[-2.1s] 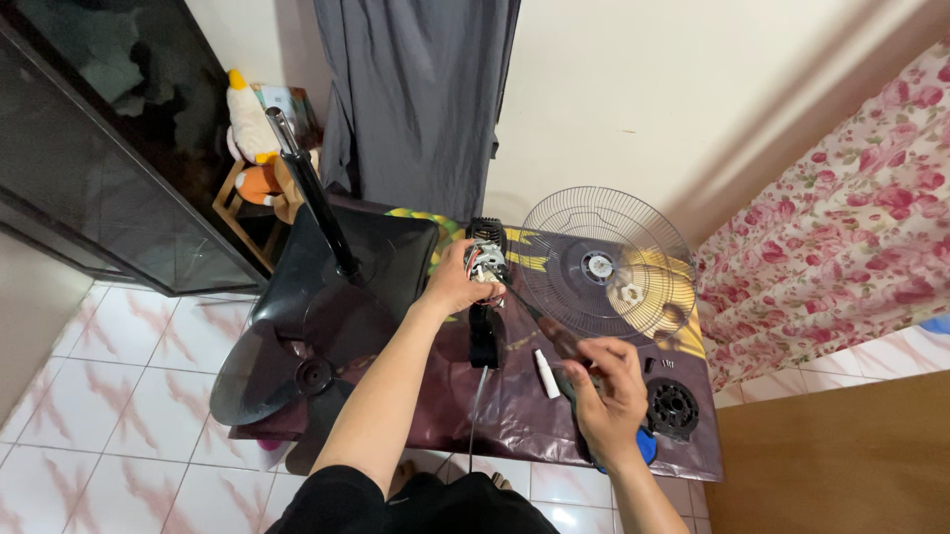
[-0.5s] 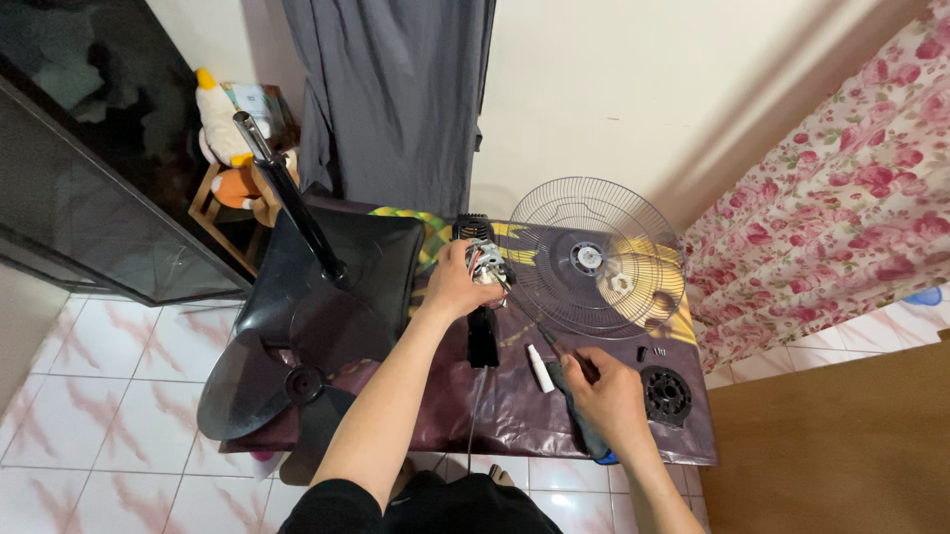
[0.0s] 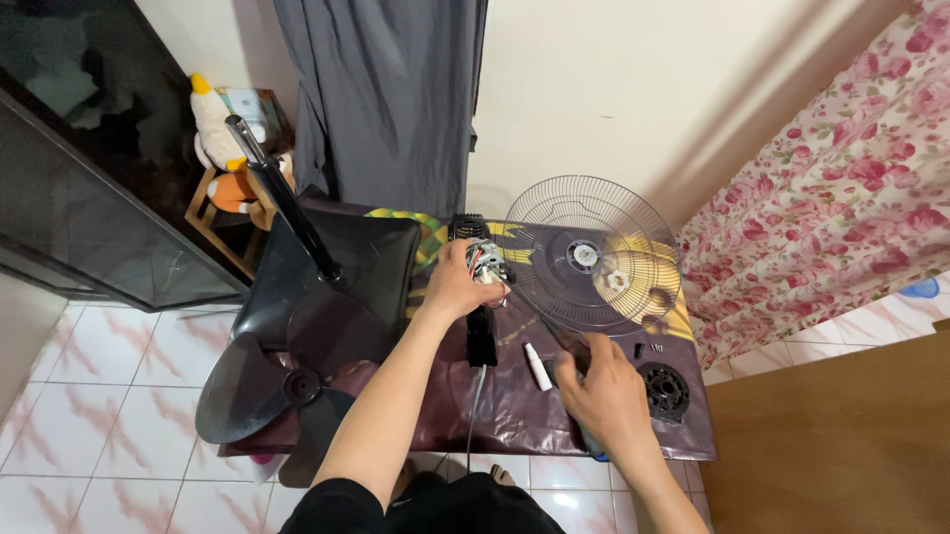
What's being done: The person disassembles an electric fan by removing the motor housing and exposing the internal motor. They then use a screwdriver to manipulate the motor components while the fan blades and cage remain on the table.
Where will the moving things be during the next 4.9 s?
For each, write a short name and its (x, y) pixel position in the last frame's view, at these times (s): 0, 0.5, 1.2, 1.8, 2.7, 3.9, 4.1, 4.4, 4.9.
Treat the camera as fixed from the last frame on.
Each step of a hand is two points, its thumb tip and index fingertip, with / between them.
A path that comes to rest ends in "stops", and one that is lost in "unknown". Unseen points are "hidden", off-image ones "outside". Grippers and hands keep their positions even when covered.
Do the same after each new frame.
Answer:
long dark-handled screwdriver: (549, 325) (550, 314) (537, 303) (531, 310) (541, 307) (554, 306) stops
left hand: (504, 290)/(468, 240) (501, 289)/(462, 240) (485, 280)/(442, 236) (480, 284)/(459, 255) (492, 281)/(467, 254) (495, 281)/(469, 252) (495, 282)/(468, 253) (493, 281)/(467, 251) (485, 283)/(460, 254)
right hand: (566, 353)/(586, 331) (577, 345)/(596, 325) (571, 336)/(583, 314) (571, 346)/(568, 327) (575, 345)/(584, 319) (591, 343)/(604, 319) (592, 341)/(606, 318) (591, 339)/(608, 317) (582, 339)/(592, 316)

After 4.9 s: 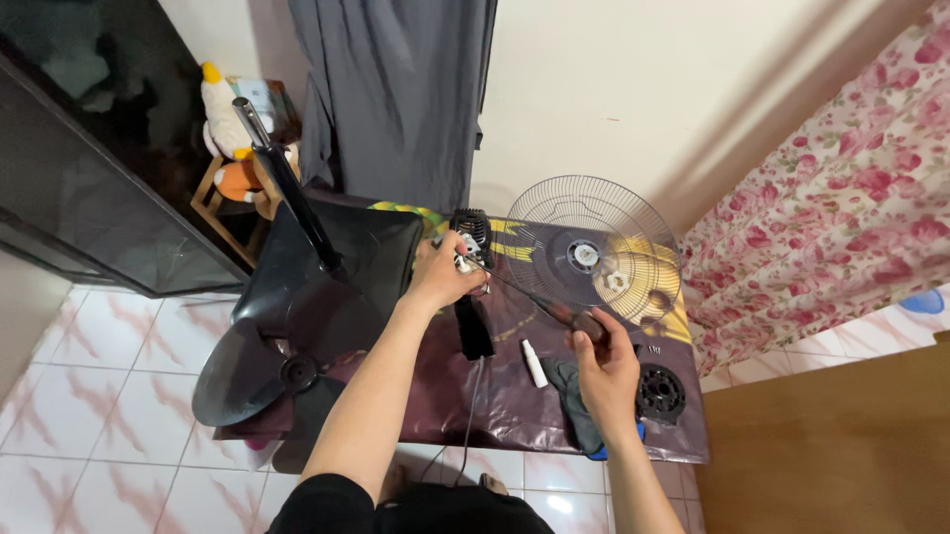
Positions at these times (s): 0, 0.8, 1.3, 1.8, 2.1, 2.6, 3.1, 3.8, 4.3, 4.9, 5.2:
long dark-handled screwdriver: (551, 307) (572, 360) (545, 334) (539, 328) (539, 328) (535, 323) (541, 328) (545, 313) (532, 308) (553, 293) (568, 296)
left hand: (483, 278)/(460, 248) (478, 282)/(453, 231) (480, 275)/(453, 229) (475, 274)/(447, 232) (473, 274)/(447, 233) (470, 274)/(438, 232) (478, 280)/(449, 231) (472, 276)/(449, 232) (463, 276)/(432, 233) (474, 274)/(433, 233) (485, 282)/(439, 238)
right hand: (578, 336)/(589, 313) (594, 385)/(609, 376) (569, 366)/(585, 360) (559, 351)/(576, 345) (558, 347)/(572, 342) (559, 332)/(570, 335) (549, 361)/(563, 338) (561, 346)/(581, 324) (560, 343)/(574, 325) (592, 322)/(611, 304) (615, 316)/(634, 305)

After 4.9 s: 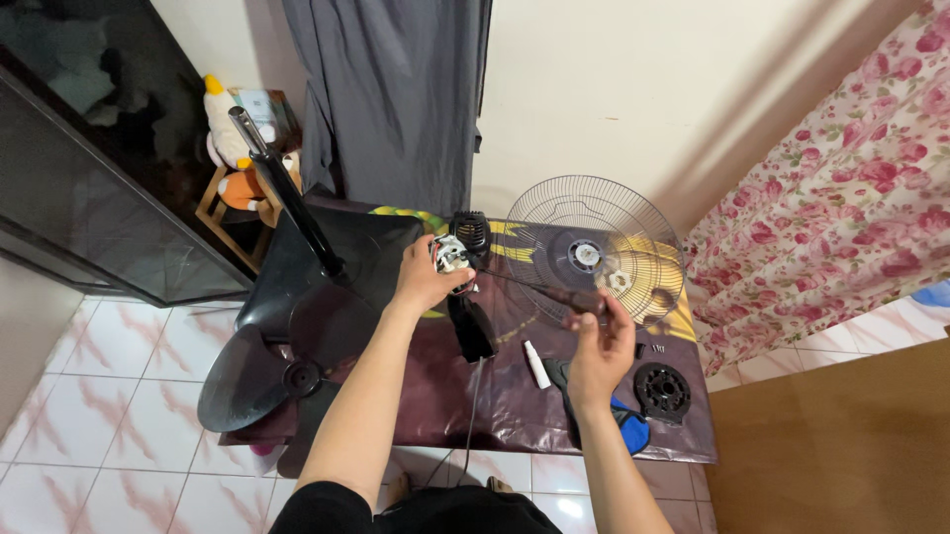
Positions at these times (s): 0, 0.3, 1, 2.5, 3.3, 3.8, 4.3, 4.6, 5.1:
long dark-handled screwdriver: (548, 292) (563, 295) (573, 305) (573, 307) (572, 299) (587, 320) (558, 329) (542, 331) (531, 330)
left hand: (470, 276)/(429, 236) (480, 283)/(435, 241) (491, 287)/(443, 245) (494, 284)/(446, 245) (491, 279)/(444, 244) (479, 270)/(443, 243) (479, 269)/(439, 243) (472, 272)/(437, 244) (464, 275)/(431, 247)
right hand: (587, 320)/(605, 302) (611, 314)/(629, 302) (630, 332)/(640, 315) (622, 329)/(642, 310) (614, 316)/(625, 303) (632, 336)/(656, 325) (592, 347)/(616, 338) (571, 350)/(597, 340) (559, 353)/(587, 341)

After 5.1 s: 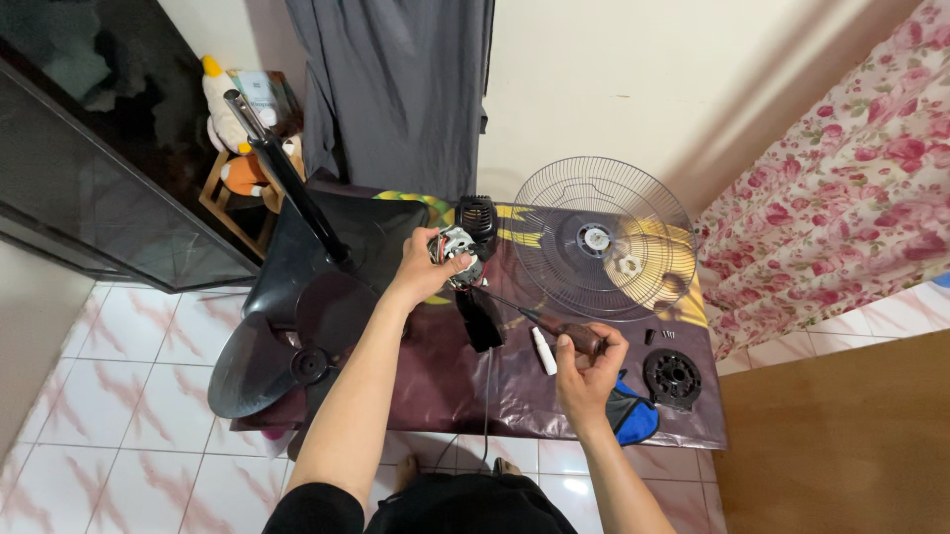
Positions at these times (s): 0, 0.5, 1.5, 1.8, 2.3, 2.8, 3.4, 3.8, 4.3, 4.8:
long dark-handled screwdriver: (536, 316) (532, 316) (546, 312) (546, 312) (556, 299) (559, 296) (571, 297) (570, 294) (577, 297) (588, 294)
left hand: (468, 259)/(434, 231) (467, 262)/(432, 232) (482, 261)/(439, 230) stops
right hand: (564, 340)/(593, 328) (551, 333)/(570, 320) (581, 330)/(593, 309) (588, 323)/(598, 305) (605, 318)/(622, 298) (613, 316)/(634, 310) (634, 305)/(650, 302) (628, 311)/(647, 296) (627, 299)/(642, 294) (634, 304)/(650, 294)

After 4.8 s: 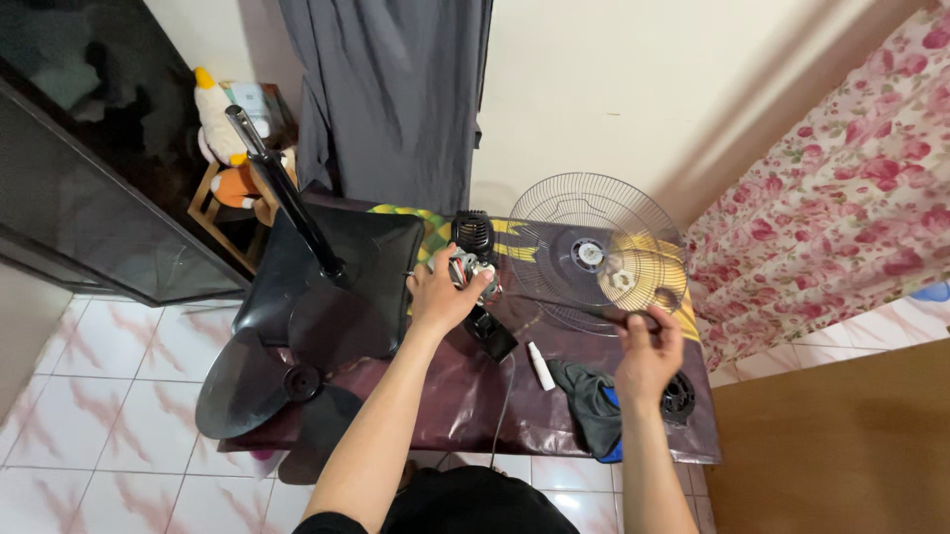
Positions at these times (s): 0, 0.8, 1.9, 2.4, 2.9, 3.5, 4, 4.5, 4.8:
fan motor with black neck and cord: (472, 280) (476, 283) (477, 288) (480, 295) (485, 295) (488, 296) (492, 300) (502, 295) (508, 298)
long dark-handled screwdriver: (591, 310) (545, 335) hidden (549, 352) hidden hidden hidden hidden hidden
left hand: (489, 278)/(449, 244) (458, 266)/(454, 246) (465, 283)/(459, 253) (467, 292)/(468, 265) (501, 329)/(494, 262) (501, 330)/(501, 266) (490, 293)/(506, 265) (503, 287)/(507, 261) (502, 291)/(513, 263)
right hand: (634, 320)/(650, 310) (560, 359)/(566, 353) (483, 286)/(491, 285) (482, 303)/(496, 303) (515, 333)/(515, 312) (513, 331)/(506, 309) (523, 321)/(514, 308) (501, 324)/(527, 284) (507, 325)/(532, 290)

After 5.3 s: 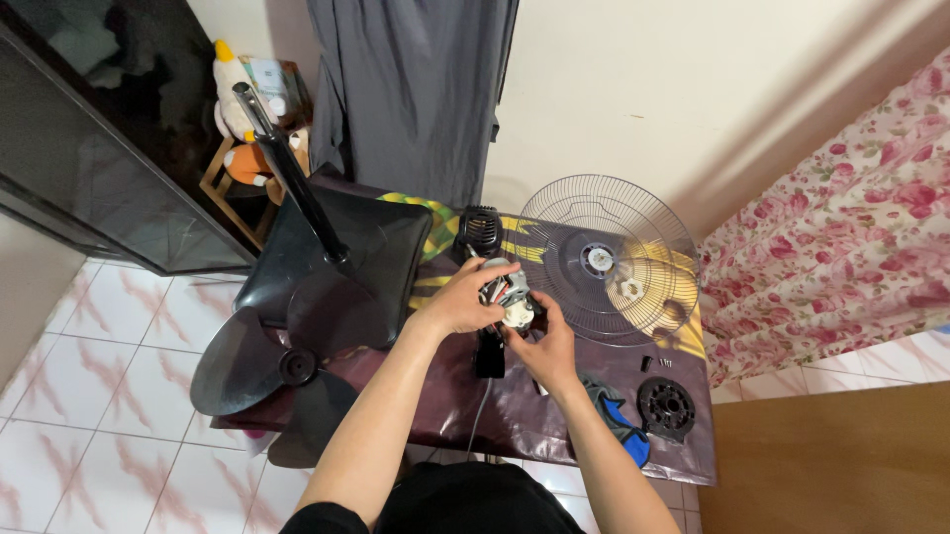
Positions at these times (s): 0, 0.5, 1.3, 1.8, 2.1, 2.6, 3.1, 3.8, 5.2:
fan motor with black neck and cord: (505, 301) (501, 301) (461, 293) (445, 293) (443, 290) (441, 289) (453, 293) (467, 291) (439, 291)
long dark-handled screwdriver: hidden hidden (544, 346) (549, 335) (532, 335) (526, 333) (544, 332) (572, 316) (525, 354)
left hand: (496, 311)/(516, 266) (519, 342)/(509, 270) (467, 314)/(460, 258) (452, 292)/(435, 252) (451, 288)/(433, 249) (449, 284)/(429, 252) (436, 275)/(441, 251) (456, 275)/(455, 249) (456, 293)/(419, 260)
right hand: (505, 329)/(533, 293) (497, 337)/(529, 302) (560, 376)/(566, 359) (576, 355)/(578, 344) (559, 355)/(564, 342) (550, 355)/(557, 339) (572, 364)/(578, 330) (608, 332)/(623, 313) (537, 375)/(544, 363)

